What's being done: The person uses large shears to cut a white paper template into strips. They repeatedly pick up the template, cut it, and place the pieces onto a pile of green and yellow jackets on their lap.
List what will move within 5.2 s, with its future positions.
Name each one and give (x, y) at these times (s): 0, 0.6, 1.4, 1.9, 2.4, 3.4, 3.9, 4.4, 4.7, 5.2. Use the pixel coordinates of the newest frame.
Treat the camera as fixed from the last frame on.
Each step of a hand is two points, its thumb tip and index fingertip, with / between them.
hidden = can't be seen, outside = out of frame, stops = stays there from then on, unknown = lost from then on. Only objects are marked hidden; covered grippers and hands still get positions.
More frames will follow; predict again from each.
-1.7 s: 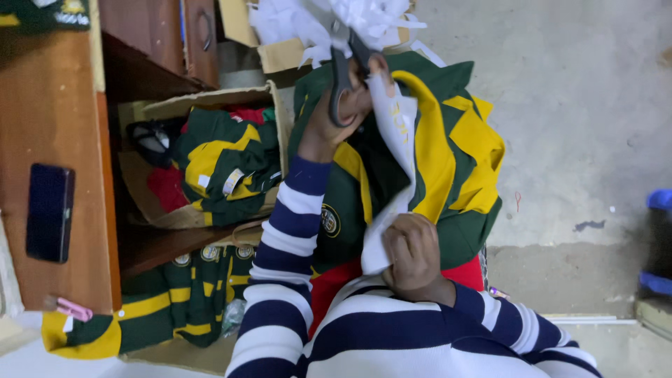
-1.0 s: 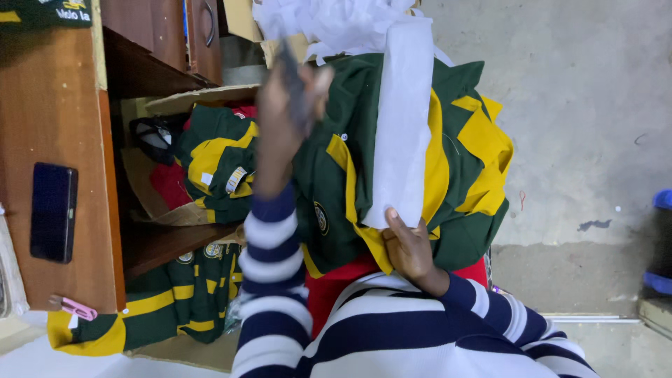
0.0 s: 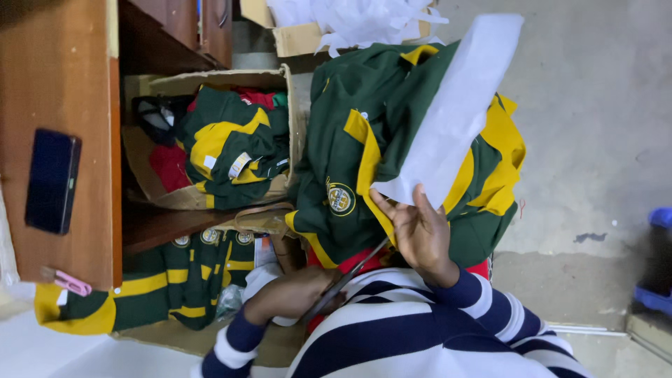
large black-handled shears: (346, 278) (364, 245) (396, 184) (395, 113) outside (255, 86) (264, 134) (270, 171) (320, 170) (358, 240)
green and yellow collared jacket: (383, 152) (386, 149) (384, 154) (384, 163) (409, 144) (403, 133) (410, 153) (390, 145) (403, 147) (393, 152)
wide white paper strip: (454, 113) (457, 113) (439, 141) (423, 152) (477, 36) hidden hidden hidden hidden hidden
narrow white paper strip: hidden hidden hidden hidden (408, 123) (364, 131) (442, 105) (426, 145) (446, 133) (450, 117)
left hand: (346, 309)/(341, 311) (360, 290)/(355, 280) (396, 242)/(397, 239) (402, 172)/(390, 178) (413, 77)/(397, 48) (327, 104)/(314, 94) (331, 172)/(309, 158) (337, 188)/(323, 178) (368, 201)/(357, 187) (353, 272)/(347, 266)
right hand: (419, 194)/(414, 208) (424, 199)/(419, 171) (404, 228)/(398, 216) (402, 232)/(392, 223) (488, 72)/(498, 63) (380, 239)/(388, 193) (527, 68)/(559, 61) (425, 185)/(432, 188) (361, 212)/(368, 189) (439, 164)/(425, 179)

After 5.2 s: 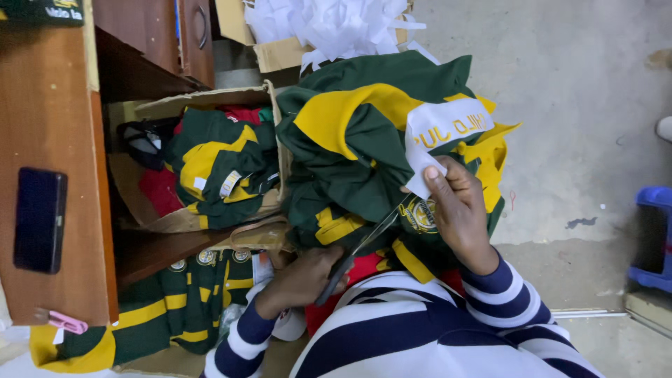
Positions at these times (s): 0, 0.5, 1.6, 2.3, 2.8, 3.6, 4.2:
large black-handled shears: (355, 250) (364, 226) (356, 255) (369, 251) (379, 246) (394, 231) (395, 231)
narrow white paper strip: (436, 126) (433, 136) (451, 200) (459, 207) (451, 212) (448, 224) (467, 208)
left hand: (353, 283)/(346, 277) (352, 264)/(348, 252) (333, 289)/(329, 281) (338, 286)/(337, 280) (344, 283)/(349, 273) (364, 266)/(364, 252) (361, 264)/(363, 249)
right hand: (428, 172)/(416, 187) (408, 199)/(413, 216) (420, 226)/(415, 219) (410, 254)/(406, 261) (394, 261)/(388, 260) (387, 263)/(377, 254) (449, 231)/(442, 231)

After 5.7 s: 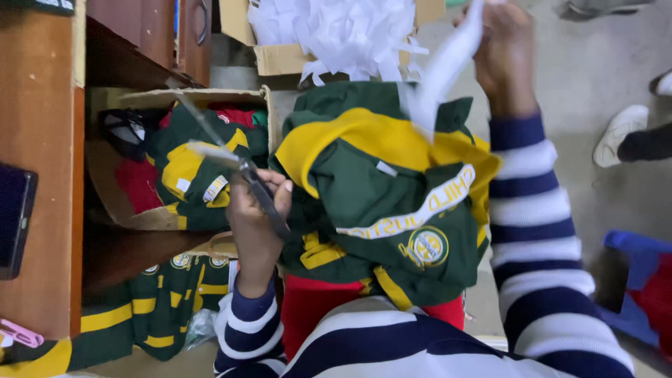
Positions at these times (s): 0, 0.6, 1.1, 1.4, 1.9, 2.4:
large black-handled shears: (245, 166) (260, 149) (261, 170) (235, 182) (329, 193) (307, 172)
green and yellow collared jacket: (388, 200) (379, 194) (389, 217) (371, 220) (402, 207) (411, 206)
left hand: (289, 191)/(277, 187) (311, 186)/(295, 165) (306, 227)/(288, 188) (296, 244)/(295, 207) (352, 251)/(344, 237) (340, 225)/(333, 202)
right hand: (488, 6)/(480, 11) (398, 33)/(391, 65) (396, 169)/(392, 163) (412, 129)/(409, 112) (424, 235)/(436, 205) (534, 171)/(521, 196)

